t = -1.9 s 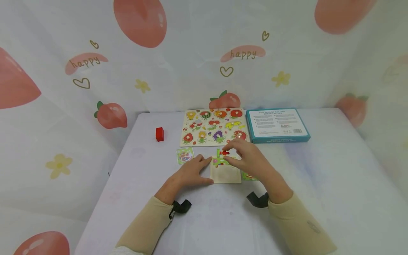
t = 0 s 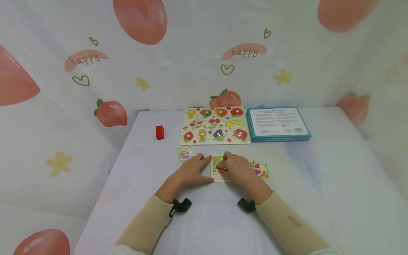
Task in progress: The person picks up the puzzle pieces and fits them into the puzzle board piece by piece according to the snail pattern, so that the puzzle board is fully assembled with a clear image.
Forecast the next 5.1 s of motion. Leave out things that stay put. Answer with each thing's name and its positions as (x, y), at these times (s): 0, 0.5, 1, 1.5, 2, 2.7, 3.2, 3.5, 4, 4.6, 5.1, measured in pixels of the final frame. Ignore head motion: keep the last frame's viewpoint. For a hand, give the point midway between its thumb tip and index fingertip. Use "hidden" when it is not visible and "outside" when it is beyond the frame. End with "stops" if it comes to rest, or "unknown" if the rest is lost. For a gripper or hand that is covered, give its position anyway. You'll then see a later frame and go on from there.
red snail-shell center puzzle piece: (256, 166) (256, 166) (256, 166) (256, 166) (256, 166) (255, 166) (255, 166) (254, 165) (255, 165) (261, 156) (264, 148)
right hand: (216, 171) (215, 170) (216, 170) (226, 163) (245, 157) (253, 168) (254, 169) (253, 170) (254, 169) (260, 160) (265, 151)

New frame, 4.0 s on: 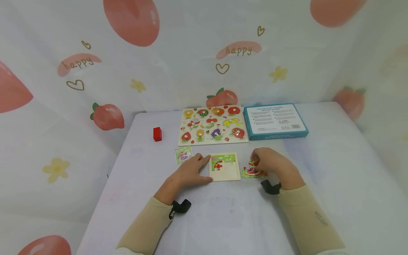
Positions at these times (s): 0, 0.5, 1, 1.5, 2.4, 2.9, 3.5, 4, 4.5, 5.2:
red snail-shell center puzzle piece: (253, 164) (259, 154) (261, 146) (256, 144) (232, 152) (224, 160) (222, 166) stops
right hand: (252, 167) (258, 158) (262, 149) (259, 149) (234, 159) (223, 164) (221, 168) (222, 170) (222, 169) (236, 156)

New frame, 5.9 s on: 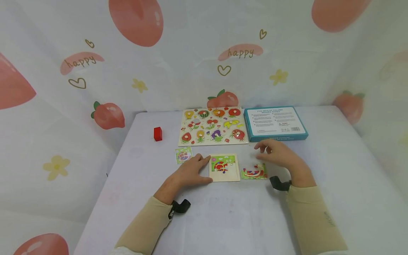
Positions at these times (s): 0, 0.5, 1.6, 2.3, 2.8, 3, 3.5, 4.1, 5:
pale green puzzle piece with red tab: (261, 166) (262, 166) (259, 164) (266, 145) (270, 135) (269, 133) (254, 141) (236, 150) (232, 165)
right hand: (255, 155) (262, 168) (259, 166) (266, 145) (273, 134) (273, 133) (257, 141) (238, 150) (231, 167)

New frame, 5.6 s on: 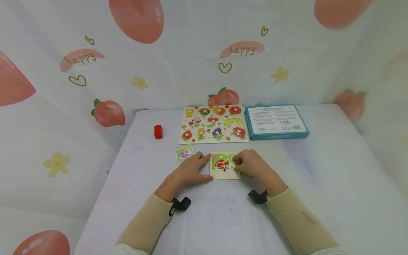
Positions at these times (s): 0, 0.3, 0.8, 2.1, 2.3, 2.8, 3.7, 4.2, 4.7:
green corner puzzle piece: hidden hidden hidden (247, 171) (247, 171) (249, 163) (260, 147) (254, 144) (238, 149)
right hand: (232, 167) (230, 167) (230, 168) (246, 175) (247, 174) (249, 168) (259, 150) (254, 146) (236, 153)

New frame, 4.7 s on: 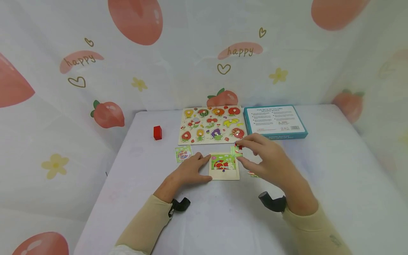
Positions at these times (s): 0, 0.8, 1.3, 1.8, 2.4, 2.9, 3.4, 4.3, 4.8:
green corner puzzle piece: (237, 149) (218, 161) (217, 169) (216, 173) stops
right hand: (235, 154) (214, 169) (213, 172) (214, 176) (213, 178) (215, 175) (219, 167) (245, 167) (254, 175)

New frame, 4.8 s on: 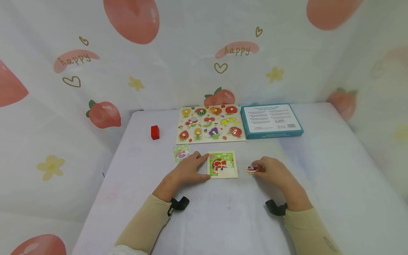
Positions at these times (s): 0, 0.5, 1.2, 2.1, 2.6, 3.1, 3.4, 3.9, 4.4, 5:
puzzle piece with purple and red stripes: (252, 169) (253, 169) (257, 160) (247, 148) (229, 155) (224, 163) (222, 167) (222, 170) stops
right hand: (252, 173) (252, 174) (256, 165) (247, 151) (229, 158) (223, 166) (222, 169) (219, 176) (219, 178) (232, 170)

